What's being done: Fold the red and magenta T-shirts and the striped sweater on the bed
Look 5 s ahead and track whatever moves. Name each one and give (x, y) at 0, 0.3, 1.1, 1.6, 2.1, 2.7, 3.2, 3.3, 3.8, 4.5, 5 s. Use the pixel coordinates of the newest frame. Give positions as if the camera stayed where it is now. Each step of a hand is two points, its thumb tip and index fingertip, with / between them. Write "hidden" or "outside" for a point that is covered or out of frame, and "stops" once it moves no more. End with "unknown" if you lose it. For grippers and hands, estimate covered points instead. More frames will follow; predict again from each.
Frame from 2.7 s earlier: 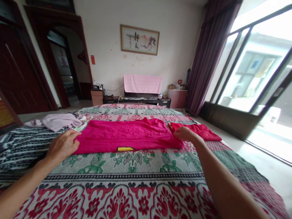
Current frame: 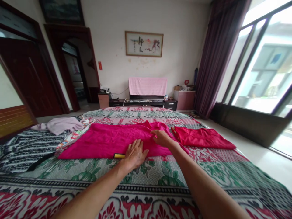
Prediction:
left hand: (147, 149)/(143, 142) (147, 149)/(144, 140) (129, 144)/(132, 144) (130, 146)/(132, 148) (135, 141)/(137, 142) (135, 140)/(136, 142) (135, 143)/(137, 143) (135, 143)/(137, 144) (135, 142)/(136, 143) stops
right hand: (155, 137)/(150, 136) (156, 137)/(152, 133) (152, 141)/(147, 141) (152, 141)/(147, 141) (152, 141)/(147, 141) (152, 141)/(147, 141) (150, 140)/(144, 140) (146, 142)/(140, 142) (140, 142)/(138, 143) (140, 141)/(141, 142) (140, 142)/(141, 140)

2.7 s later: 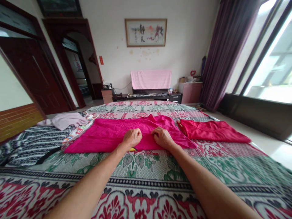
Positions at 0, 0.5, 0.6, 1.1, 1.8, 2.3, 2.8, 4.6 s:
left hand: (138, 134)/(140, 136) (139, 137)/(140, 137) (139, 137)/(140, 138) (138, 136)/(139, 137) (138, 137)/(139, 139) (137, 138)/(138, 139) (137, 138)/(139, 139) (9, 161)/(8, 153)
right hand: (156, 135)/(151, 135) (154, 134)/(147, 134) (150, 136)/(144, 136) (143, 136)/(142, 137) (144, 135)/(145, 136) (144, 136)/(145, 134) (146, 136)/(145, 134) (153, 132)/(150, 131)

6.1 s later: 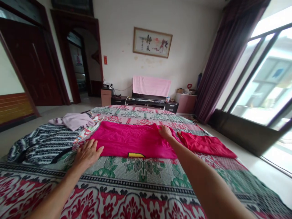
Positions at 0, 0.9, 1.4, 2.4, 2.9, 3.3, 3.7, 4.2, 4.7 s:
left hand: (101, 147)/(96, 141) (102, 147)/(96, 141) (102, 147)/(98, 141) (98, 143)/(95, 137) (87, 142)/(91, 137) (89, 143)/(93, 139) (92, 136)/(96, 132) (101, 137)/(101, 137) (106, 134)/(105, 133)
right hand: (160, 129)/(159, 128) (166, 128)/(163, 126) (142, 134)/(136, 132) (111, 127)/(112, 123) (120, 128)/(116, 128) unknown

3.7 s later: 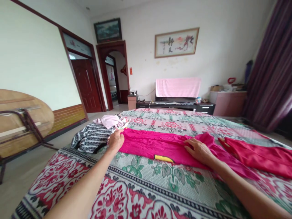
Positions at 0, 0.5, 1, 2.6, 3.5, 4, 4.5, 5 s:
magenta T-shirt: (164, 146) (163, 146) (163, 146) (160, 147) (161, 147) (159, 147) (158, 147) (161, 147)
left hand: (121, 134)/(124, 131) (128, 137)/(128, 137) (133, 134)/(132, 133) (195, 148)/(203, 142) (215, 150)/(218, 150) (189, 144)/(192, 137) (182, 146)/(191, 147) (187, 147)/(192, 146)
right hand: (186, 145)/(184, 145) (191, 140)/(188, 141) (185, 142)/(182, 137) (209, 141)/(208, 138) (213, 136)/(210, 136) (213, 142)/(213, 136) (216, 144)/(215, 137) (219, 154)/(223, 154)

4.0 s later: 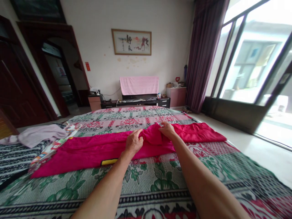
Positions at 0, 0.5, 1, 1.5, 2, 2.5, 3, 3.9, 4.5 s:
left hand: (140, 137)/(143, 130) (135, 140)/(143, 139) (139, 140)/(144, 138) (137, 137)/(142, 133) (136, 137)/(141, 139) (128, 136)/(131, 132) (125, 135)/(126, 136) (140, 140)/(137, 139) (141, 140)/(136, 139)
right hand: (160, 130)/(161, 124) (162, 130)/(161, 125) (160, 139)/(163, 138) (165, 139)/(163, 140) (162, 143)/(161, 143) (152, 137)/(151, 139) (139, 136)/(136, 135) (159, 124)/(158, 121) (162, 123)/(160, 122)

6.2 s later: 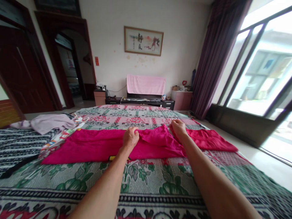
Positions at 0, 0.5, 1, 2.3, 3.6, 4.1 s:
left hand: (137, 132)/(139, 129) (139, 135)/(142, 133) (145, 138)/(141, 133) (137, 128)/(138, 130) (129, 148)/(129, 143) (125, 153)/(126, 146)
right hand: (170, 124)/(170, 121) (163, 128)/(166, 124) (168, 131)/(167, 126) (156, 131)/(157, 132) (153, 141)/(150, 136) (150, 146)/(148, 140)

